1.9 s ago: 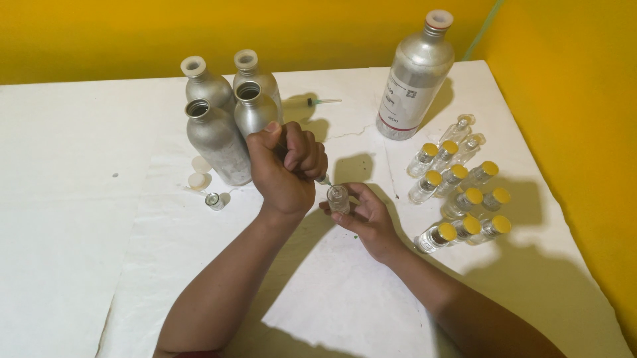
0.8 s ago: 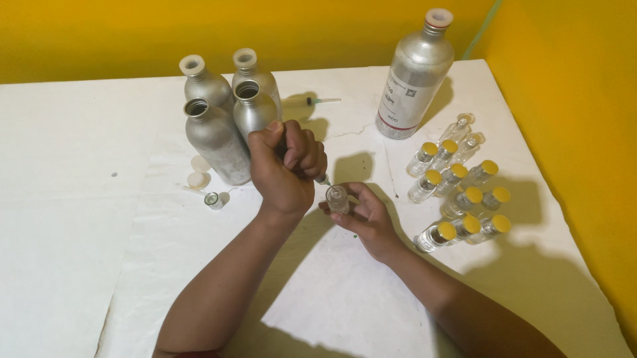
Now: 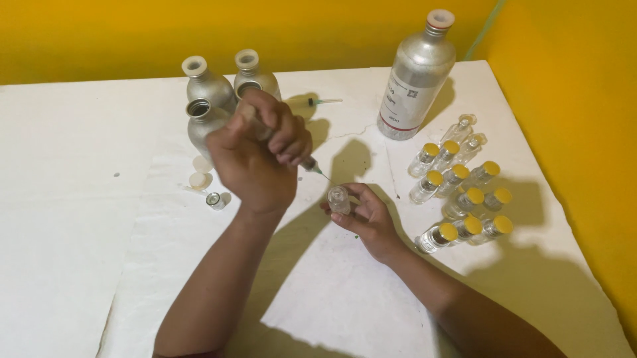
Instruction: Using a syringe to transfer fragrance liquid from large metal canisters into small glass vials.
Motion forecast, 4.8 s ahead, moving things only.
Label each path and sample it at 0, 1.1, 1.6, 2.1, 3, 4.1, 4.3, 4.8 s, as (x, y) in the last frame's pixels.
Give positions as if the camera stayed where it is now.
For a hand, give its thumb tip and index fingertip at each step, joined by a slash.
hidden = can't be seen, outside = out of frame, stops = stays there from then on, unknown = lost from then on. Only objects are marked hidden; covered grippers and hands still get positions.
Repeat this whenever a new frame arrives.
clear plastic syringe with needle: (281, 142) (91, 103) (131, 80) (159, 76) (154, 71) (143, 70) stops
left hand: (236, 117)/(268, 126) (5, 106)/(50, 84) (84, 63)/(117, 54) (129, 53)/(155, 52) (121, 40)/(152, 27) (94, 39)/(131, 10) (102, 41)/(132, 11) (100, 42)/(134, 12)

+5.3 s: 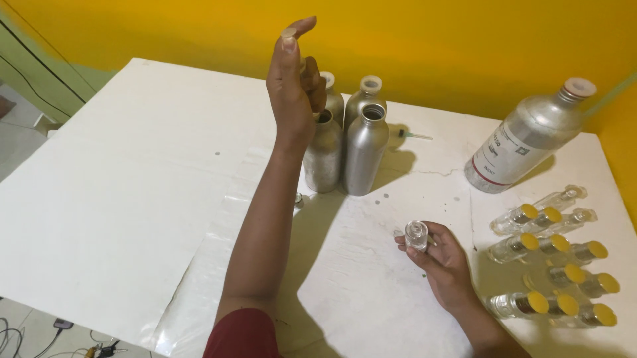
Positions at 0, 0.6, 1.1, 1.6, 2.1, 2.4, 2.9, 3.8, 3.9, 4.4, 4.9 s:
clear plastic syringe with needle: (303, 76) (304, 74) (312, 75) (313, 74) (308, 73) (310, 74) (299, 90) (397, 169) (400, 169) (403, 173) (406, 175)
left hand: (283, 45)/(311, 22) (283, 47)/(311, 19) (297, 50)/(323, 70) (296, 52)/(324, 72) (290, 56)/(322, 67) (295, 57)/(324, 66) (281, 80)/(314, 85) (369, 129)/(385, 181) (375, 129)/(387, 181) (382, 130)/(391, 182) (388, 133)/(395, 183)

